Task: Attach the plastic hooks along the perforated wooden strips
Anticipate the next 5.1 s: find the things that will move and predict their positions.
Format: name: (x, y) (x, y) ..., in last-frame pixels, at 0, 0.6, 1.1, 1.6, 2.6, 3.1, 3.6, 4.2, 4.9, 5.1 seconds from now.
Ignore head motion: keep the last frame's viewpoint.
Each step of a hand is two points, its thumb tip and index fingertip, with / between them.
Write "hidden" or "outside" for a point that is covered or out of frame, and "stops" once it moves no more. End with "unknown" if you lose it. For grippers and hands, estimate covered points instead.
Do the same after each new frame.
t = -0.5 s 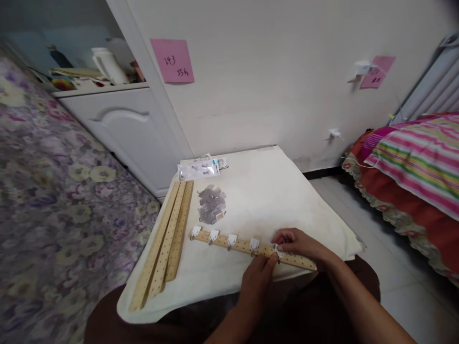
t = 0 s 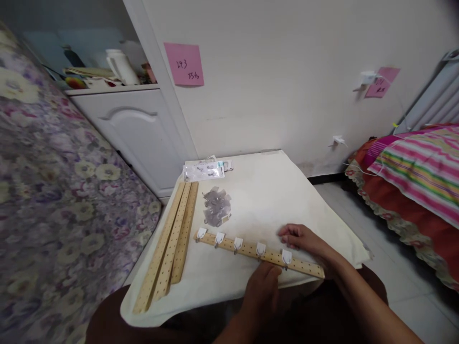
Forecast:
white plastic hook: (225, 218) (226, 217) (248, 221) (270, 245) (293, 276) (317, 259) stops
left hand: (272, 284)/(283, 275) (278, 292)/(281, 288) (272, 292)/(282, 286) (269, 267)/(269, 248) (297, 283)/(295, 283) (304, 309)/(312, 295) (302, 298)/(315, 277) (302, 293)/(312, 272) (301, 289)/(314, 266) (302, 289)/(314, 267)
right hand: (282, 239)/(279, 237) (227, 221)/(224, 220) (248, 221)/(251, 222) (270, 246)/(270, 240) (295, 271)/(293, 271) (317, 252)/(317, 255) (311, 252)/(313, 255) (312, 253)/(314, 256) (313, 256)/(312, 257) (314, 256)/(313, 254)

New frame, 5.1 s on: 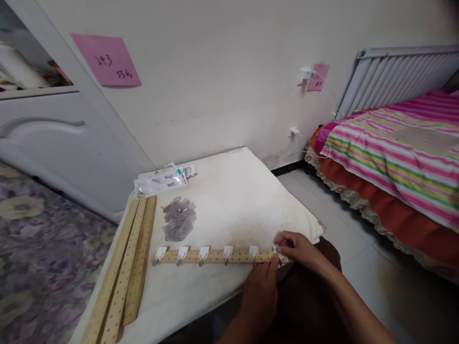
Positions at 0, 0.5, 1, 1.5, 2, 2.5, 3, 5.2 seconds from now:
perforated wooden strip with white hooks: (217, 257) (217, 257) (217, 257) (217, 257) (218, 257) (217, 259) (217, 267) (264, 182)
white plastic hook: (254, 252) (254, 252) (254, 252) (254, 252) (254, 253) (254, 256) (254, 266) (277, 191)
white plastic hook: (278, 251) (278, 253) (278, 253) (278, 253) (278, 253) (279, 260) (281, 274) (290, 203)
left hand: (271, 285)/(279, 259) (271, 285)/(279, 259) (270, 287)/(279, 258) (271, 286)/(279, 258) (272, 285)/(278, 257) (271, 310)/(282, 293) (261, 327)/(272, 316) unknown
right hand: (277, 249)/(278, 247) (283, 252)/(284, 250) (280, 253)/(284, 251) (281, 252)/(286, 254) (288, 255)/(286, 257) (286, 262)/(282, 259) (287, 277)/(283, 270) (289, 207)/(291, 206)

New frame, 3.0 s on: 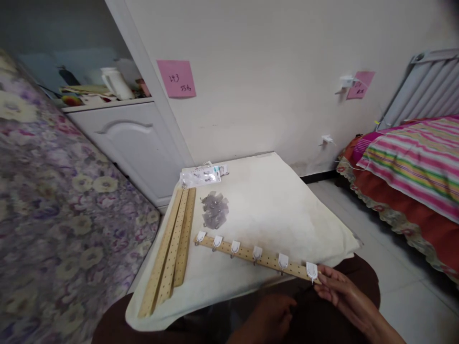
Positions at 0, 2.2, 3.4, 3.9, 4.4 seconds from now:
perforated wooden strip with white hooks: (248, 254) (296, 184) (298, 185) (300, 186) (299, 196)
white plastic hook: (283, 261) (309, 194) (311, 196) (312, 196) (312, 203)
white plastic hook: (312, 271) (322, 208) (325, 210) (326, 211) (325, 218)
right hand: (317, 276)/(313, 270) (321, 212)/(322, 211) (323, 217)/(323, 217) (325, 221)/(327, 217) (278, 240)/(277, 237)

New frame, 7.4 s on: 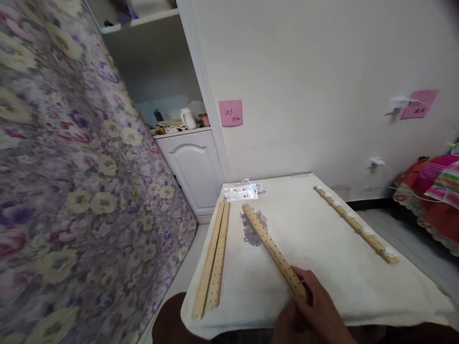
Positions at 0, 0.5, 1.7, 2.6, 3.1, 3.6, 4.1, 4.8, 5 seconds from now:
perforated wooden strip: (274, 251) (295, 272) (296, 254) (296, 254) (296, 254) (296, 254) (296, 254) (295, 258) (302, 266)
clear plastic hook: hidden hidden (264, 234) (246, 251) (245, 252) (242, 250) (241, 254) (235, 252) (234, 252)
left hand: (324, 327)/(315, 302) (250, 276)/(249, 267) (243, 262)/(241, 251) (246, 256)/(249, 256) (243, 256)/(246, 265) (239, 252)/(242, 265) (242, 253)/(244, 257) (235, 254)/(232, 250) (233, 253)/(229, 250)
right hand: (301, 297)/(291, 269) (326, 288)/(311, 272) (268, 237)/(264, 232) (253, 246)/(254, 245) (253, 252)/(248, 248) (252, 259)/(247, 247) (253, 252)/(249, 251) (283, 267)/(278, 255) (288, 268)/(284, 260)

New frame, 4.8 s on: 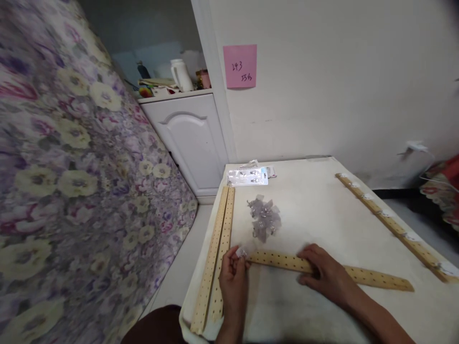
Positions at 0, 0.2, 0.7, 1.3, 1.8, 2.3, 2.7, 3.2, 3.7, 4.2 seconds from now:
perforated wooden strip: (324, 269) (333, 280) (329, 295) stops
clear plastic hook: (242, 252) (241, 253) (243, 258) (254, 259) (254, 258) (254, 257) (254, 257) stops
left hand: (243, 255)/(238, 248) (241, 256)/(235, 248) (245, 259)/(239, 251) (253, 268)/(247, 255) (250, 272)/(249, 259) (248, 266)/(250, 260) (247, 266)/(250, 260) (248, 266)/(253, 263) (248, 266)/(254, 267) (248, 266)/(253, 267)
right hand: (302, 275)/(296, 258) (310, 277)/(303, 264) (305, 293)/(301, 279) (263, 255)/(258, 252) (258, 251)/(252, 247) stops

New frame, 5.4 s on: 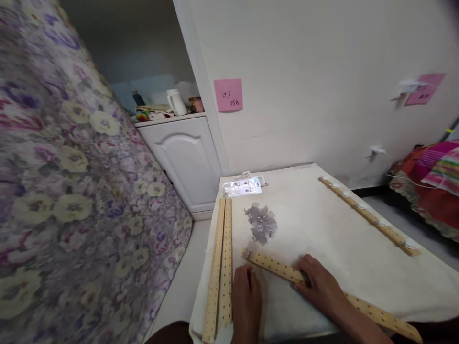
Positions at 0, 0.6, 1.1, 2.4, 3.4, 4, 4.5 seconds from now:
perforated wooden strip: (321, 290) (308, 282) stops
clear plastic hook: hidden hidden (263, 222) (267, 268) (270, 271) (267, 252) (266, 253)
left hand: (253, 274)/(255, 272) (255, 274)/(257, 272) (255, 275)/(258, 273) (267, 273)/(266, 268) (265, 273)/(262, 266) (259, 274)/(260, 266) (261, 279)/(263, 262)
right hand: (298, 284)/(296, 276) (281, 243)/(278, 242) (269, 232)/(261, 221) (268, 271)/(271, 278) (272, 270)/(271, 265) (271, 248)/(266, 247) (271, 249)/(266, 247)

